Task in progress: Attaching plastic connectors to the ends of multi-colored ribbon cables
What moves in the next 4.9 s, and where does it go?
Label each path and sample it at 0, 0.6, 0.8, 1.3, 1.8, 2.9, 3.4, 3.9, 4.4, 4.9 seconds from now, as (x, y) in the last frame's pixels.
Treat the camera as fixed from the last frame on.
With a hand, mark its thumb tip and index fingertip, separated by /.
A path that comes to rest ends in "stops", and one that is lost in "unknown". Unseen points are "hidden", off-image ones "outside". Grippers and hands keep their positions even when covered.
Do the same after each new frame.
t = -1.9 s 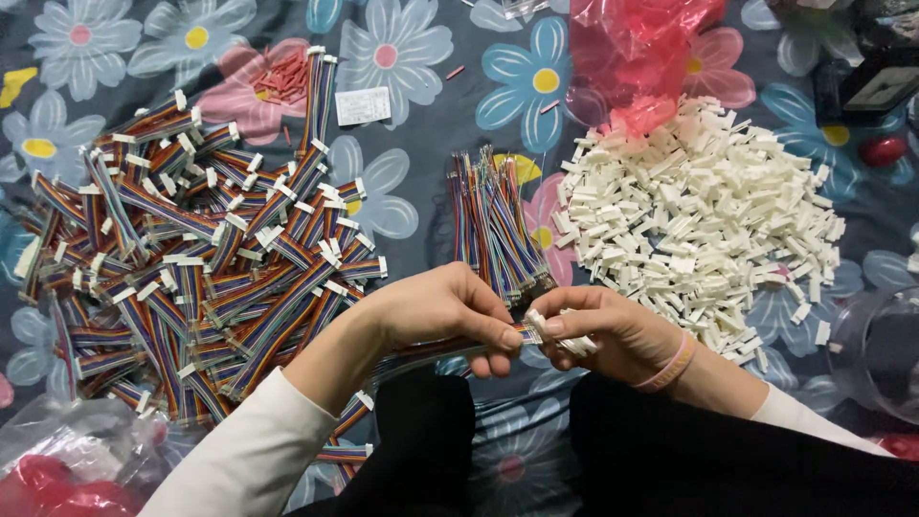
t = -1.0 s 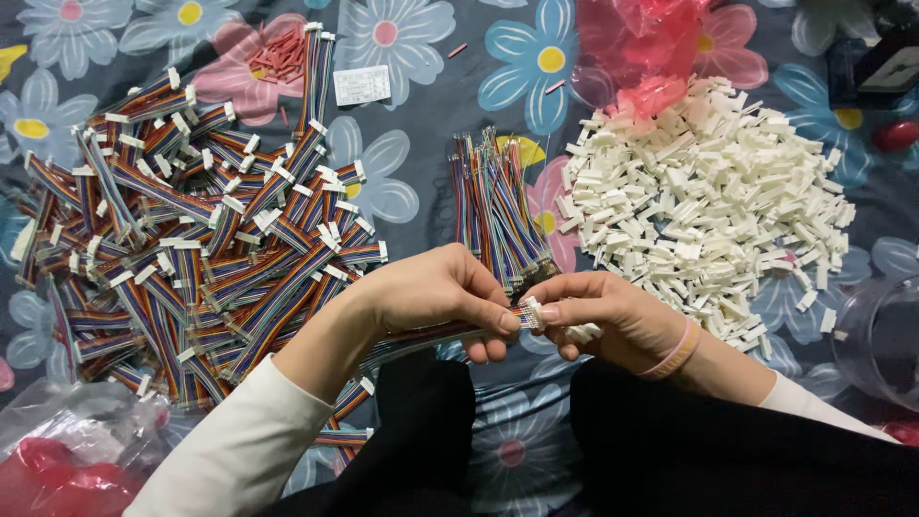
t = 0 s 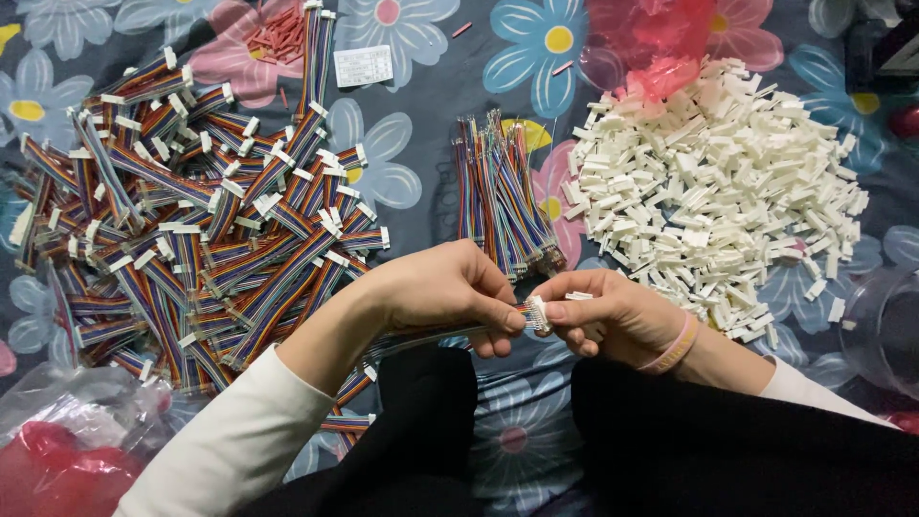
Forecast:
rainbow ribbon cable: (442, 330) (453, 341) (455, 344) (465, 329) (460, 332) (454, 273) (465, 291) (459, 284) (474, 249) (478, 276)
white plastic connector: (537, 310) (529, 311) (531, 299) (538, 301) (532, 311) (550, 280) (559, 286) (557, 277) (563, 263) (557, 269)
handful of white plastic connectors: (583, 313) (575, 301) (576, 292) (580, 296) (571, 303) (586, 277) (586, 275) (587, 273) (592, 265) (593, 269)
left hand: (522, 330)/(520, 335) (525, 334)/(516, 341) (531, 325)/(525, 334) (520, 317)/(516, 333) (518, 326)/(516, 343) (518, 295)/(515, 283) (551, 288)/(538, 293) (548, 292)/(538, 286) (545, 276)/(536, 279) (542, 286)/(540, 282)
right hand: (545, 315)/(534, 305) (531, 317)/(528, 308) (535, 310)/(532, 300) (532, 306)/(531, 295) (527, 311)/(524, 300) (548, 282)/(544, 281) (547, 280)/(564, 282) (549, 277)/(553, 278) (553, 266)/(546, 264) (548, 273)/(545, 270)

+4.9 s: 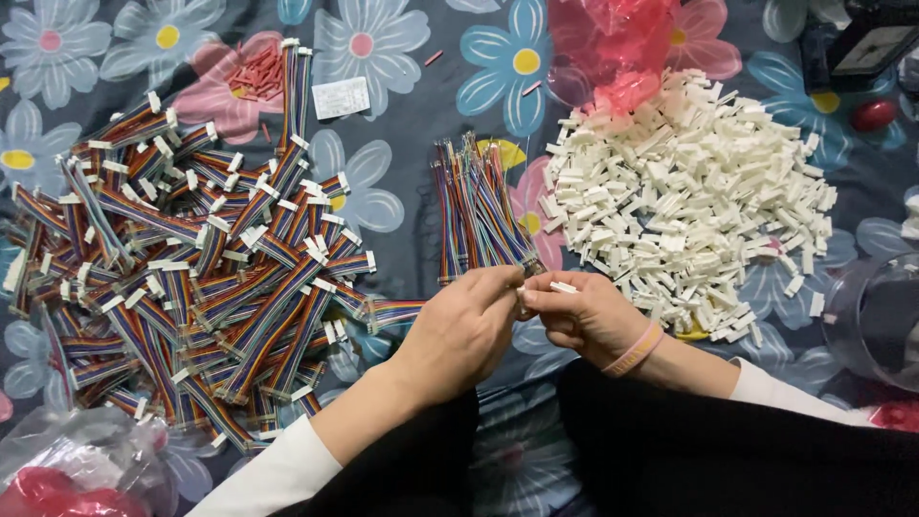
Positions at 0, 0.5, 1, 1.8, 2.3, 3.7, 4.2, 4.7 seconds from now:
rainbow ribbon cable: (445, 306) (250, 261) stops
rainbow ribbon cable: hidden hidden (468, 233) (448, 254) (434, 297) (480, 340) (477, 346) (473, 330)
white plastic connector: (521, 294) (273, 205) stops
handful of white plastic connectors: (564, 289) (562, 323) (535, 332) hidden hidden hidden hidden (556, 285)
left hand: (511, 310)/(511, 306) (413, 259)/(398, 238) (483, 272)/(470, 285) (467, 253)/(481, 253) (420, 224)/(435, 216) (515, 287)/(530, 283) (515, 290)/(527, 286) (502, 272)/(513, 269)
right hand: (520, 295)/(519, 292) (532, 288)/(512, 284) (494, 307)/(485, 316) (500, 322)/(509, 338) (507, 348)/(502, 358) (520, 252)/(525, 272) (518, 261)/(538, 281) (539, 243)/(508, 246)

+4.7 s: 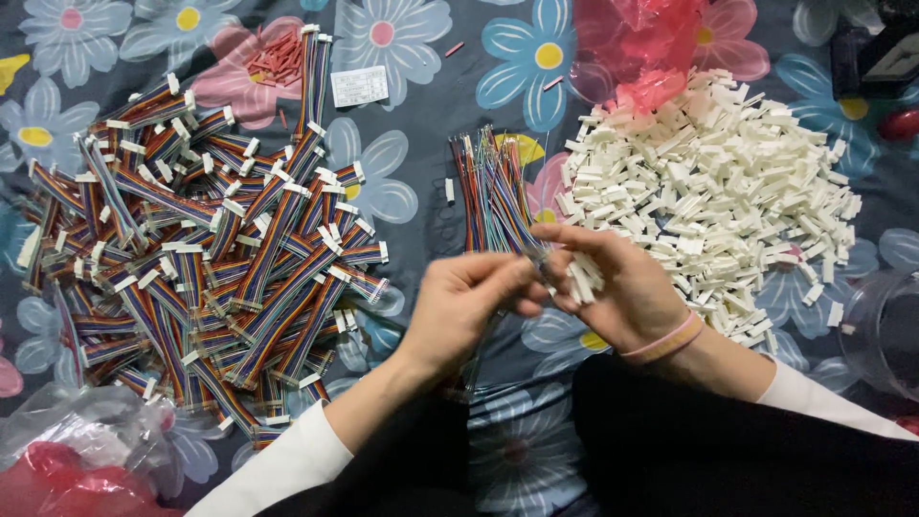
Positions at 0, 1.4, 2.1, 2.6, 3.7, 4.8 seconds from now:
rainbow ribbon cable: (495, 322) (449, 329) (448, 329) (449, 332) (452, 333) (451, 324)
handful of white plastic connectors: (582, 280) (584, 309) (584, 307) (577, 289) stops
left hand: (528, 265)/(539, 262) (521, 310)/(527, 318) (520, 321)/(519, 328) (519, 327)/(515, 332) (517, 320)/(520, 333) (511, 313)/(514, 331)
right hand: (566, 237)/(533, 240) (554, 297)/(532, 283) (544, 299)/(529, 290) (537, 304)/(529, 293) stops

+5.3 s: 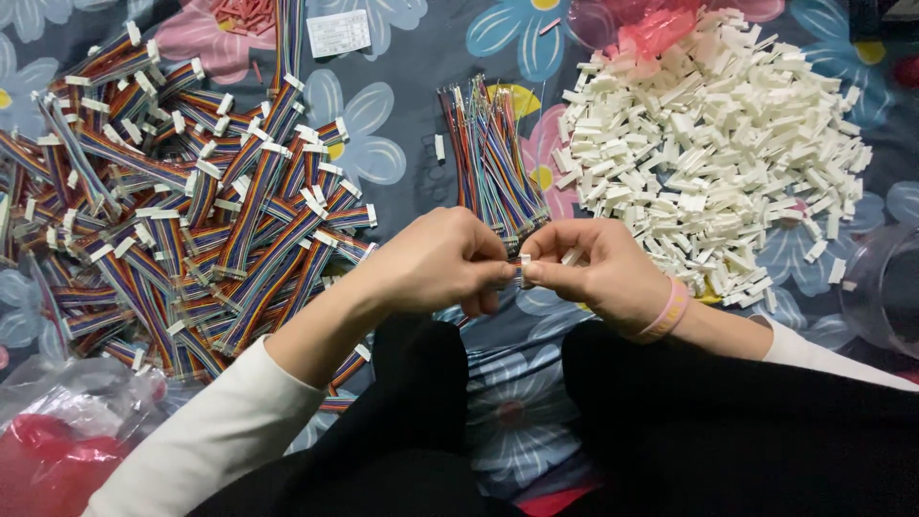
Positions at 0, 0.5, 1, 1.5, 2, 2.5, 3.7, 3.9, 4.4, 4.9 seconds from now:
rainbow ribbon cable: (438, 287) (439, 279) (407, 265) hidden hidden hidden hidden hidden hidden hidden
rainbow ribbon cable: hidden hidden hidden (482, 178) (493, 168) (484, 185) (504, 278) (504, 274) (486, 267) (481, 276)
white plastic connector: (526, 266) (524, 257) (490, 256) hidden hidden hidden hidden hidden hidden hidden
left hand: (512, 275)/(516, 291) (504, 271)/(497, 283) (472, 269)/(462, 279) (504, 226)/(474, 234) (519, 230)/(519, 230) (508, 205)/(520, 214) (552, 237)/(541, 257) (555, 226)/(556, 247) (526, 213)/(539, 222) (521, 218)/(535, 221)
right hand: (520, 272)/(522, 263) (523, 263)/(522, 252) (524, 267)/(523, 266) (526, 254)/(522, 260) (513, 256)/(525, 276) (505, 271)/(548, 282) (520, 202)/(516, 204) (530, 191)/(523, 199) (544, 176)/(562, 216) (538, 181)/(538, 215)

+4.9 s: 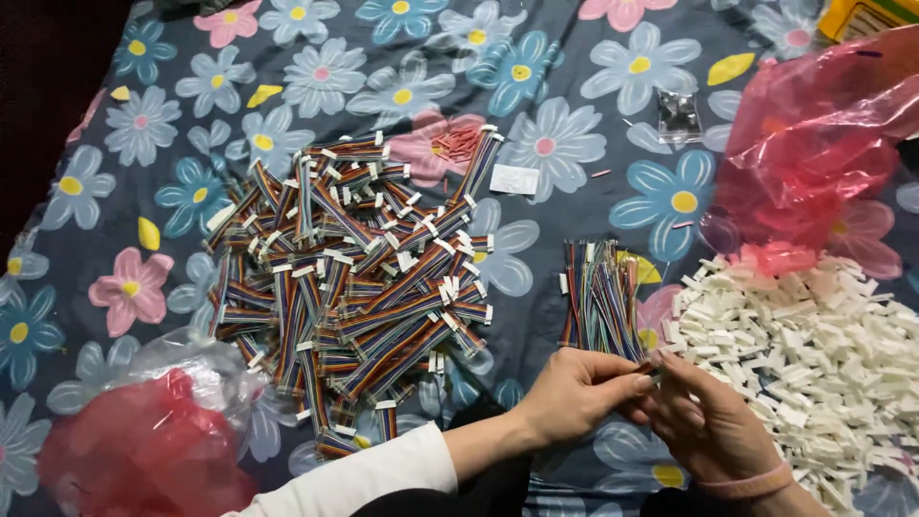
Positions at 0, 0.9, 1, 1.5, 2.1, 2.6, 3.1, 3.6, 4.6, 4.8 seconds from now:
rainbow ribbon cable: (592, 416) (573, 424) (574, 429) (577, 429) (556, 411) (555, 413) (549, 412) (549, 411) (546, 426) (546, 429)
white plastic connector: hidden (632, 402) (632, 406) (629, 408) (633, 407) (637, 409) (635, 409) (633, 410) (628, 415) (627, 420)
handful of white plastic connectors: hidden (668, 431) (668, 434) (674, 437) (681, 439) (685, 439) (685, 444) hidden hidden hidden
left hand: (648, 382)/(658, 389) (637, 425)/(640, 436) (637, 426)/(639, 439) (643, 433)/(647, 445) (631, 418)/(617, 429) (623, 422)/(623, 427) (621, 425)/(619, 431) (620, 426)/(615, 430) (620, 437)/(608, 438) (619, 442)/(609, 442)
right hand: (663, 354)/(657, 383) (640, 403)/(627, 387) (639, 398)/(625, 391) (634, 407)/(620, 386) (642, 413)/(629, 404) (648, 411)/(627, 397) (644, 413)/(625, 399) (640, 416)/(625, 399) (637, 421)/(629, 412) (635, 424)/(626, 414)

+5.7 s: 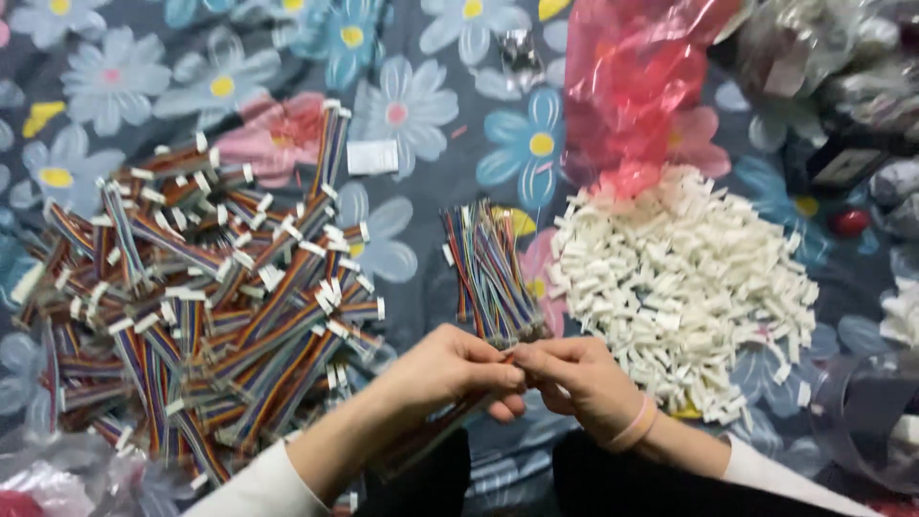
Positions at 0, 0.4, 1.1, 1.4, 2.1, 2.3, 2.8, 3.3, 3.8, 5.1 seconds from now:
rainbow ribbon cable: (452, 418) (466, 404) (491, 387) (477, 384) (480, 388) (480, 389) (472, 381) (466, 399) (466, 404) (441, 396)
handful of white plastic connectors: hidden hidden hidden (567, 364) (573, 362) (572, 359) (575, 355) (557, 364) hidden (566, 389)
left hand: (521, 380)/(522, 396) (528, 368)/(529, 387) (539, 357)/(541, 377) (531, 352)/(534, 369) (531, 352)/(537, 355) (531, 353)/(539, 352) (526, 347)/(531, 345) (518, 370)/(526, 372) (522, 380)/(531, 379) (501, 391)/(501, 398)
right hand: (519, 353)/(500, 369) (523, 343)/(520, 358) (535, 328)/(519, 347) (542, 314)/(548, 352) (542, 323)/(538, 338) (544, 324)/(535, 335) (550, 309)/(525, 319) (537, 338)/(516, 321) (520, 362)/(503, 345) (522, 372)/(508, 360)

